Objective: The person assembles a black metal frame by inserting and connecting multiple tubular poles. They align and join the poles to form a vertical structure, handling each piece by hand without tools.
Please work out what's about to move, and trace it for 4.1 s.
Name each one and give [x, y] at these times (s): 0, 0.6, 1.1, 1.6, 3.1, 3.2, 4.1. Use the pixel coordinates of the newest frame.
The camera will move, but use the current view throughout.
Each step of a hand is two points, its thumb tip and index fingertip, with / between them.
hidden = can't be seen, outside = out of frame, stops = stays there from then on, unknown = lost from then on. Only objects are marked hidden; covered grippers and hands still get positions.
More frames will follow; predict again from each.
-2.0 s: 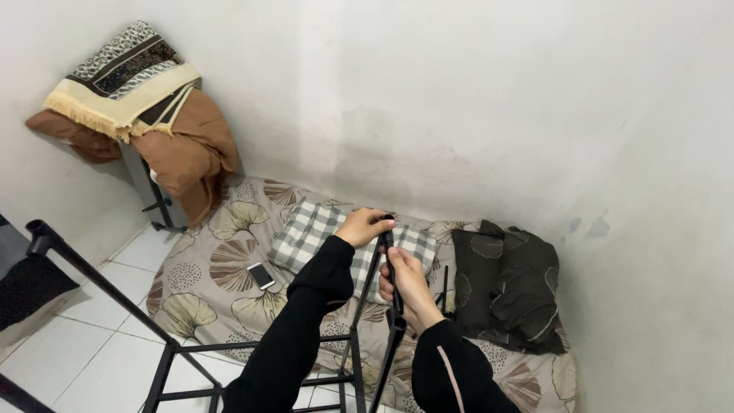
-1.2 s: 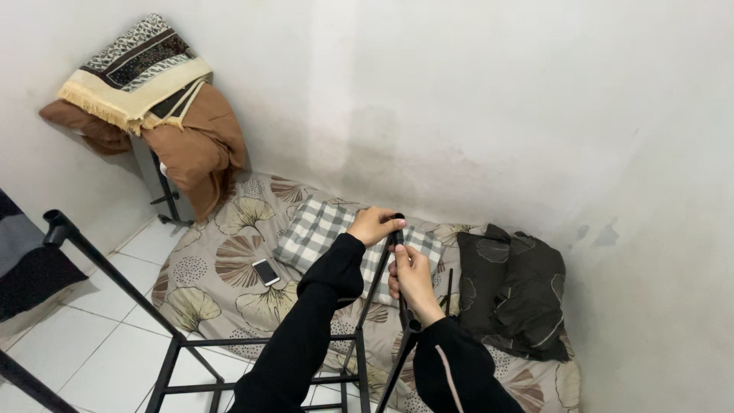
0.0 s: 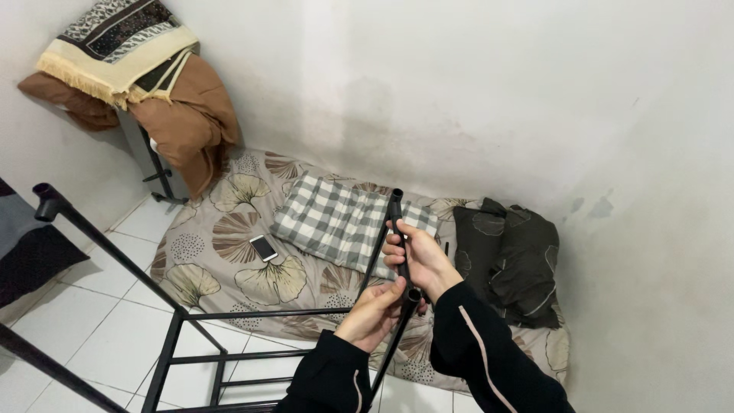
short black tube: [401, 249] [403, 259] [397, 260] [377, 259] [302, 236] [295, 243] [241, 244]
black plastic T-connector: [412, 296] [406, 307] [398, 309] [377, 320] [279, 298] [270, 307] [212, 301]
black plastic T-connector: [396, 201] [396, 201] [396, 201] [396, 201] [341, 171] [331, 178] [269, 197]
black metal rack frame: [264, 338] [264, 340] [265, 339] [254, 340] [284, 319] [271, 322] [218, 316]
left hand: [400, 278]/[416, 291] [395, 285]/[409, 302] [386, 284]/[401, 298] [364, 291]/[377, 312] [267, 280]/[288, 294] [259, 289]/[279, 303] [177, 282]/[228, 293]
right hand: [399, 221]/[390, 226] [405, 228]/[393, 234] [400, 234]/[392, 241] [369, 228]/[366, 245] [324, 208]/[311, 194] [319, 215]/[307, 204] [266, 222]/[251, 217]

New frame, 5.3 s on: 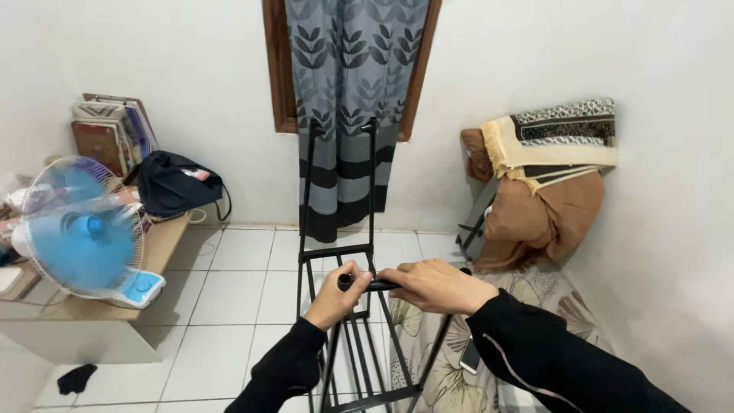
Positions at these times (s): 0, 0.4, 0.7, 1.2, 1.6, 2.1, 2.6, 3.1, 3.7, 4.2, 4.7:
short black tube: [401, 282] [387, 289] [384, 296] [389, 298] [394, 297] [391, 298] [387, 298] [407, 284] [400, 311] [389, 308] [419, 308]
black plastic T-connector: [349, 281] [341, 286] [339, 291] [342, 293] [342, 295] [351, 303] [352, 303] [354, 312] [373, 323] [368, 317] [378, 319]
black metal rack frame: [350, 333] [332, 327] [326, 331] [328, 330] [331, 328] [323, 325] [313, 324] [306, 329] [314, 325] stops
left hand: [370, 275]/[358, 289] [357, 277]/[353, 292] [352, 283]/[350, 298] [352, 287]/[351, 301] [356, 287]/[354, 302] [342, 277]/[357, 288] [346, 283]/[364, 291] [344, 283]/[365, 295] [361, 282]/[382, 297] [362, 287]/[379, 295] [372, 296]/[388, 296]
right hand: [393, 298]/[388, 278] [355, 303]/[363, 288] [352, 310]/[362, 294] [353, 315]/[361, 294] [357, 315]/[362, 297] [361, 322]/[364, 294] [356, 315]/[352, 289] [370, 284]/[367, 270] [367, 331]/[379, 321] [359, 333]/[373, 313] [396, 283]/[384, 279]

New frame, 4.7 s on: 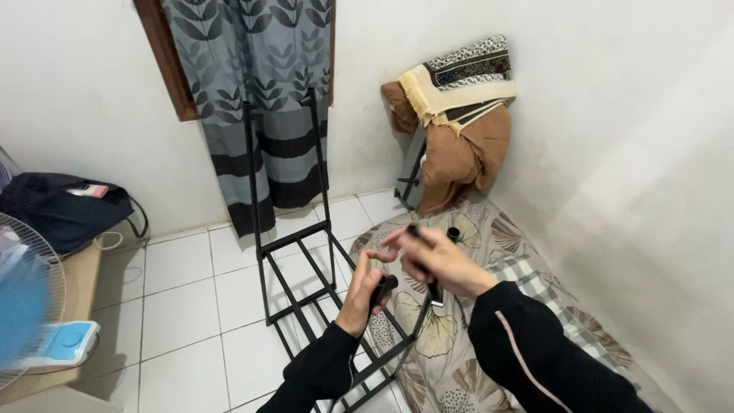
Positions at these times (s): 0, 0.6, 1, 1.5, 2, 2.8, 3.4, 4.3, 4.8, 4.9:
short black tube: [425, 264] [411, 280] [428, 246] [438, 263] [442, 269] [436, 279] [435, 284] [407, 299] [475, 285] [529, 273]
black plastic T-connector: [384, 286] [383, 282] [394, 250] [395, 255] [391, 248] [392, 271] [403, 284] [401, 299] [429, 306] [420, 288]
left hand: [375, 266]/[384, 262] [363, 256]/[388, 264] [366, 259]/[392, 268] [398, 263]/[398, 247] [401, 276]/[394, 252] [388, 303]/[386, 286] [391, 318]/[392, 303] [382, 326]/[385, 310] [406, 334]/[418, 320] [415, 307]/[428, 301]
right hand: [400, 247]/[383, 247] [386, 302]/[380, 279] [401, 263]/[394, 245] [405, 271]/[402, 244] [408, 263]/[399, 234] [403, 282]/[391, 269] [408, 303]/[394, 286] [394, 322]/[381, 306] [453, 298]/[432, 275] [493, 270]/[490, 253]

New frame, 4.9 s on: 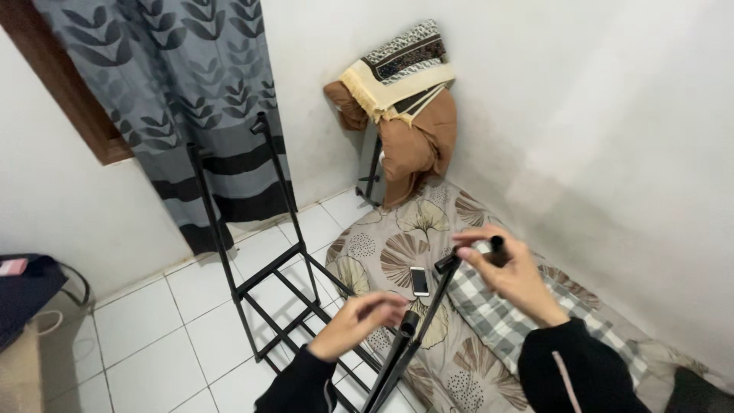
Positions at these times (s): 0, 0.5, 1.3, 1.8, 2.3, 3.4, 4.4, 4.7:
short black tube: [498, 252] [456, 278] [445, 290] [445, 288] [450, 286] [492, 275] [499, 285] [485, 261]
black plastic T-connector: [451, 258] [427, 251] [426, 253] [434, 249] [436, 237] [453, 253] [458, 256] [444, 255]
black metal rack frame: [312, 327] [309, 305] [310, 310] [310, 308] [313, 308] [313, 309] [288, 304] [280, 297]
left hand: [395, 311]/[407, 300] [437, 266]/[438, 247] [433, 267]/[428, 251] [443, 260]/[436, 247] [441, 253]/[438, 228] [435, 258]/[431, 250] [446, 275]/[447, 264] [441, 272]/[444, 263]
right hand: [463, 257]/[457, 240] [427, 269]/[429, 271] [428, 265]/[423, 278] [433, 263]/[424, 271] [443, 253]/[431, 267] [469, 257]/[447, 236] [478, 255]/[461, 248] [459, 255]/[449, 248]

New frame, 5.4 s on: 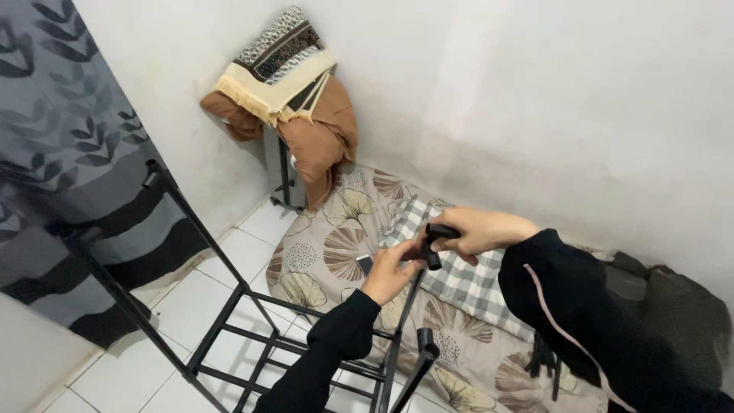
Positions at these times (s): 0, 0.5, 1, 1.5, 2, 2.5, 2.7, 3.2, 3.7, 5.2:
short black tube: [445, 233] [444, 247] [441, 242] [439, 246] [441, 243] [457, 257] [458, 262] [454, 265] [480, 246] [436, 286]
black plastic T-connector: [428, 345] [428, 345] [428, 345] [428, 345] [428, 345] [434, 331] [431, 329] [437, 334] [431, 336] [433, 348]
black metal rack frame: [281, 346] [280, 341] [284, 339] [302, 335] [310, 341] [305, 356] [301, 349] [301, 348] [295, 343] [297, 349]
left hand: [421, 262]/[420, 247] [418, 268]/[421, 253] [415, 264]/[419, 250] [415, 266]/[413, 253] [414, 265]/[413, 248] [405, 287]/[416, 288] [424, 311]/[416, 306] [413, 319]/[425, 318] [438, 333]/[423, 309] [441, 348]/[421, 329]
right hand: [433, 251]/[421, 250] [430, 259]/[419, 252] [418, 254]/[421, 252] [417, 255]/[423, 252] [418, 252]/[421, 248] [426, 249]/[417, 246] [425, 241]/[419, 247] [430, 242]/[421, 249] [491, 233]/[474, 233] [438, 311]/[423, 305]

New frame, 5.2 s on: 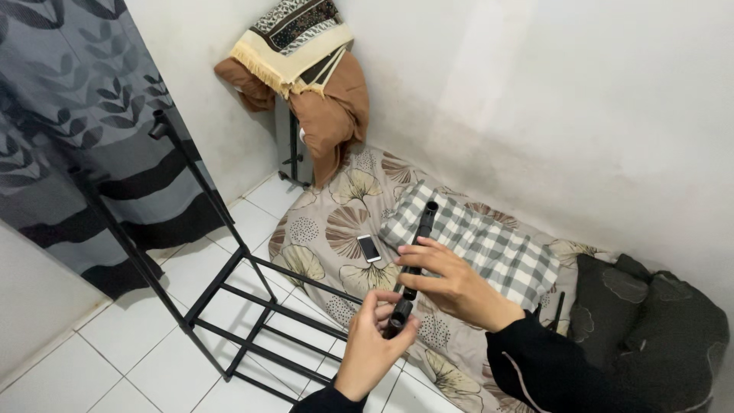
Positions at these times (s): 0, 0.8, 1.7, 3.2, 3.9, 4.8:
short black tube: [416, 264] [400, 277] [406, 274] [417, 273] [421, 271] [428, 277]
black plastic T-connector: [398, 318] [380, 325] [389, 322] [407, 309] [407, 311] [422, 316]
black plastic T-connector: [428, 217] [428, 217] [424, 226] [429, 235] [437, 234] [435, 237]
left hand: [416, 324]/[399, 305] [400, 314]/[380, 303] [379, 295]/[398, 285] [394, 281]/[409, 291] [424, 247]/[451, 258] [444, 220]/[459, 226]
right hand: [417, 289]/[401, 281] [424, 287]/[391, 267] [398, 218]/[406, 233] [433, 205]/[418, 240] [447, 203]/[420, 242] [441, 252]/[424, 249]

